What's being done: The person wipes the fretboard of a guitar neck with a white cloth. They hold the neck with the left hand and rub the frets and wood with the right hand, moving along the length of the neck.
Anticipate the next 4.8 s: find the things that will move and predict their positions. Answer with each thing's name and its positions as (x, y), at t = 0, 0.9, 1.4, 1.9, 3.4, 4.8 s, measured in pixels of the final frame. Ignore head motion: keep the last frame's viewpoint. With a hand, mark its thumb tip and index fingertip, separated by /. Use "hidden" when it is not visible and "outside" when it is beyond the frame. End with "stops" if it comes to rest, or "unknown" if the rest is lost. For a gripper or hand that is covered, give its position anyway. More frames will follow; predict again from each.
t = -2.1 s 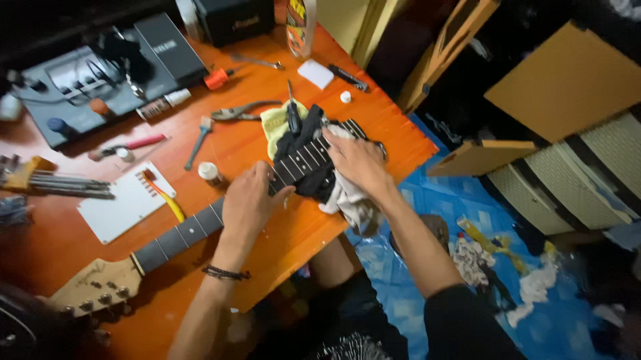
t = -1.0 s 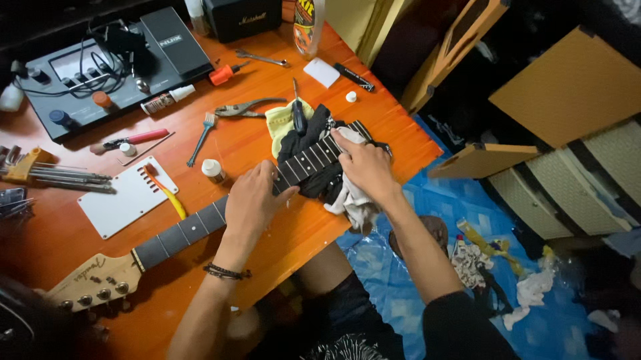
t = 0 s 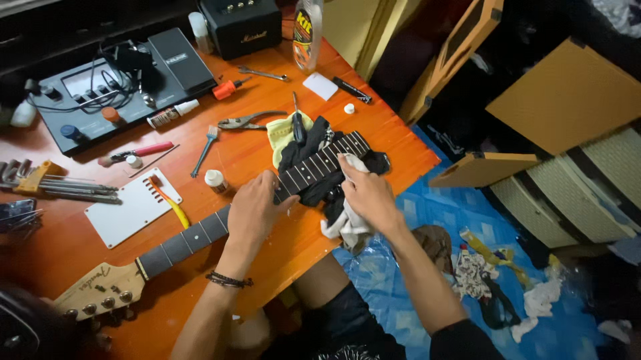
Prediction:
right hand: (347, 186)/(334, 161) (341, 165)/(326, 145) (333, 181)/(321, 160) (336, 186)/(322, 169) (341, 177)/(339, 161) (341, 178)/(323, 165)

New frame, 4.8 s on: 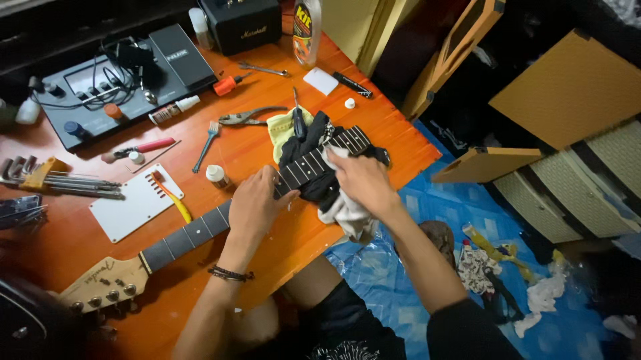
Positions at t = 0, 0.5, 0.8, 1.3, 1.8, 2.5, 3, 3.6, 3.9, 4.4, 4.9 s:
white cloth: (348, 210) (342, 215) (341, 214) (341, 211) (339, 222) (337, 223) (330, 226) (327, 228) (325, 226) (318, 245) (313, 232)
right hand: (341, 174)/(323, 162) (340, 178)/(321, 164) (341, 180)/(323, 167) (332, 170)/(315, 158) (341, 188)/(324, 170) (337, 196)/(318, 179) (335, 198)/(313, 178) (328, 198)/(308, 174) (320, 189)/(300, 167) (321, 213)/(299, 187) (309, 194)/(291, 169)

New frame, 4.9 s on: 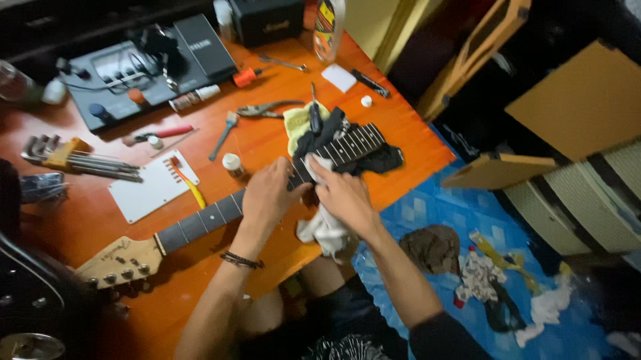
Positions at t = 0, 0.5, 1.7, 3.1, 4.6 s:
white cloth: (324, 225) (326, 225) (334, 229) (342, 220) (350, 216)
right hand: (323, 187)/(306, 161) (325, 189)/(307, 166) (337, 197)/(322, 168) (349, 189)/(334, 165) (355, 184)/(340, 160)

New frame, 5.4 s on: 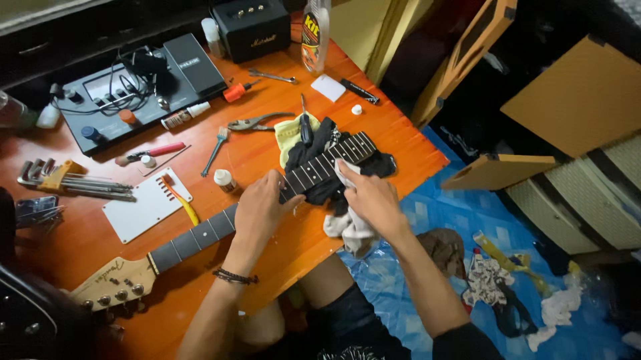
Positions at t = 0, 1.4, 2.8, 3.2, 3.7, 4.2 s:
white cloth: (351, 225) (360, 215) (366, 210) (364, 214) (367, 213) (370, 208)
right hand: (354, 191)/(336, 168) (358, 182)/(343, 158) (364, 180)/(350, 161) (362, 184)/(347, 161) (361, 178)/(344, 151) (362, 172)/(350, 150)

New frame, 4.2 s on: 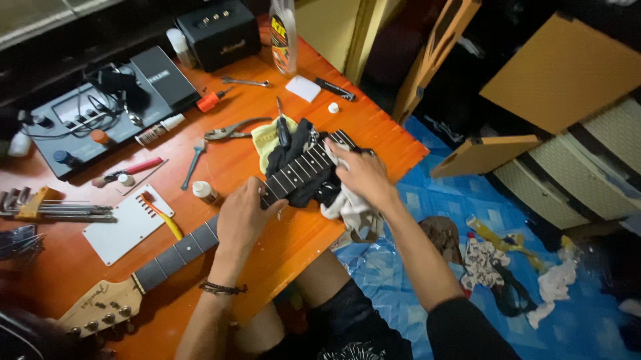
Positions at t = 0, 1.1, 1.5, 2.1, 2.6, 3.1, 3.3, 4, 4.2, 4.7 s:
right hand: (340, 169)/(327, 149) (339, 171)/(327, 151) (347, 175)/(334, 158) (345, 172)/(330, 155) (346, 173)/(333, 159) (346, 176)/(330, 161) (338, 162)/(322, 150) (338, 164)/(324, 149) (345, 176)/(330, 158) (348, 185)/(333, 163)

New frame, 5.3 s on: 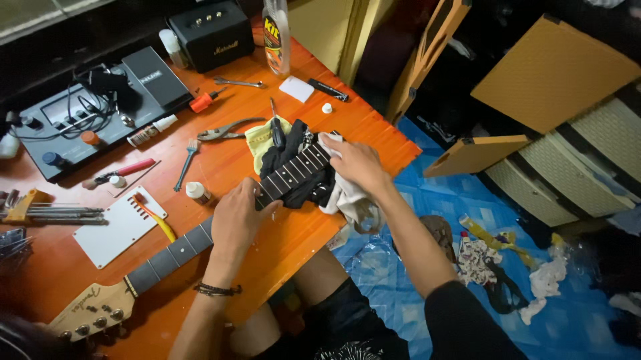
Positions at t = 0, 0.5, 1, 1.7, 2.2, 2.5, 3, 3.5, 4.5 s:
white cloth: (351, 196) (350, 196) (355, 198) (357, 193) (361, 189) (364, 194) (361, 192) (360, 195) (351, 202)
right hand: (336, 160)/(321, 142) (335, 163)/(323, 142) (348, 166)/(334, 146) (347, 157)/(333, 135) (349, 157)/(334, 138) (350, 159)/(336, 140) (347, 157)/(332, 137) (344, 166)/(329, 143) (348, 181)/(338, 162)

